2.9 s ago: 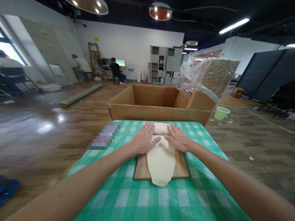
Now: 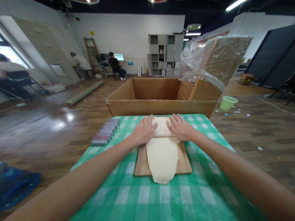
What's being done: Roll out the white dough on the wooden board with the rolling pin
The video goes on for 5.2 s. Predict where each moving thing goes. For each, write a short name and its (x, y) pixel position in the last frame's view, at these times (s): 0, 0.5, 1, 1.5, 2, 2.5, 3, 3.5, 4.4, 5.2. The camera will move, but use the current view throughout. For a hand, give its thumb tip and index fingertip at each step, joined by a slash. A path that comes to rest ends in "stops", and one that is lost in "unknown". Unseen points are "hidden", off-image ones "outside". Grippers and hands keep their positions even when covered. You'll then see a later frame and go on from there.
wooden rolling pin: (163, 134) (166, 128) (162, 131) (161, 138) (161, 127) (161, 125) (161, 132) (161, 145) (163, 126) (163, 142)
left hand: (156, 124)/(153, 117) (157, 115)/(156, 112) (157, 119)/(156, 116) (154, 137)/(152, 124) (155, 117)/(155, 113) (155, 116)/(156, 115) (157, 127)/(155, 121) (158, 160)/(154, 138) (159, 118)/(158, 115) (161, 155)/(158, 135)

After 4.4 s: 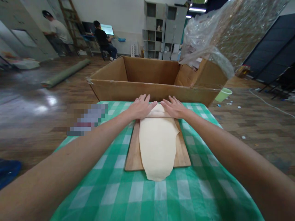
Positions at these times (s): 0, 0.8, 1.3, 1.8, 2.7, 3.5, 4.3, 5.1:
wooden rolling pin: (159, 115) (160, 133) (160, 143) (160, 139) (159, 152) (179, 105) (184, 103) (183, 104)
left hand: (155, 106)/(153, 102) (157, 148)/(154, 126) (154, 172)/(154, 141) (152, 142)/(153, 129) (147, 164)/(153, 138) (153, 124)/(150, 112) (157, 111)/(152, 108) (161, 107)/(155, 107)
right hand: (161, 107)/(161, 101) (166, 156)/(169, 130) (173, 162)/(172, 136) (171, 131)/(169, 122) (173, 156)/(169, 143) (183, 116)/(184, 126) (188, 114)/(190, 123) (187, 115)/(189, 124)

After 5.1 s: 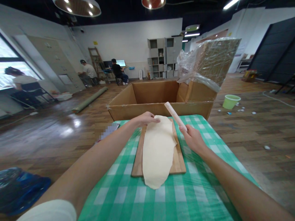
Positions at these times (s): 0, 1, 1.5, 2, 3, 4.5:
wooden rolling pin: (177, 118) (177, 117) (177, 117) (177, 117) (181, 117) (167, 116)
white dough sheet: (159, 150) (156, 134) (157, 140) (158, 142) stops
left hand: (160, 122)/(156, 123) (158, 115)/(157, 113) (148, 141)/(156, 141) (146, 150)/(157, 147) (162, 135)/(160, 126) (150, 129)/(151, 128)
right hand: (181, 127)/(185, 135) (181, 127)/(186, 135) (181, 126)/(186, 134) (181, 127)/(186, 134) (177, 129)/(182, 137) (170, 129)/(175, 132)

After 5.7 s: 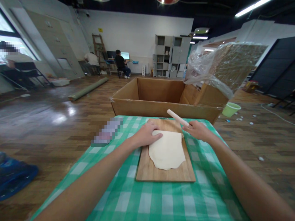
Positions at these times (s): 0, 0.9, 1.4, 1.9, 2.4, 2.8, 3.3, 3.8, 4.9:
wooden rolling pin: (180, 120) (166, 135) (167, 134) (165, 129) (166, 132) (168, 139) (167, 135) (166, 130) (169, 151)
left hand: (161, 135)/(159, 133) (161, 129)/(161, 129) (166, 130)/(163, 129) (162, 122)/(163, 121) (163, 126)/(161, 125) (164, 137)/(161, 131) (164, 129)/(161, 127) (162, 122)/(163, 119) (170, 170)/(162, 144)
right hand: (183, 128)/(188, 132) (173, 130)/(175, 132) (171, 129)/(170, 130) (170, 124)/(168, 121) (171, 130)/(169, 127) (173, 139)/(173, 129) (172, 132)/(169, 130) (170, 125)/(167, 121) (173, 172)/(177, 145)

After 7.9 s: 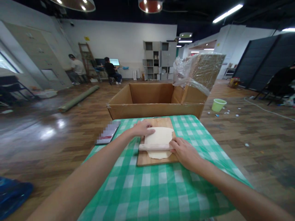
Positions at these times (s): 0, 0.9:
wooden rolling pin: (158, 147) (170, 122)
white dough sheet: (159, 140) (164, 137)
left hand: (155, 130)/(152, 130) (155, 137)/(152, 143)
right hand: (173, 149)/(171, 147) (179, 133)/(181, 137)

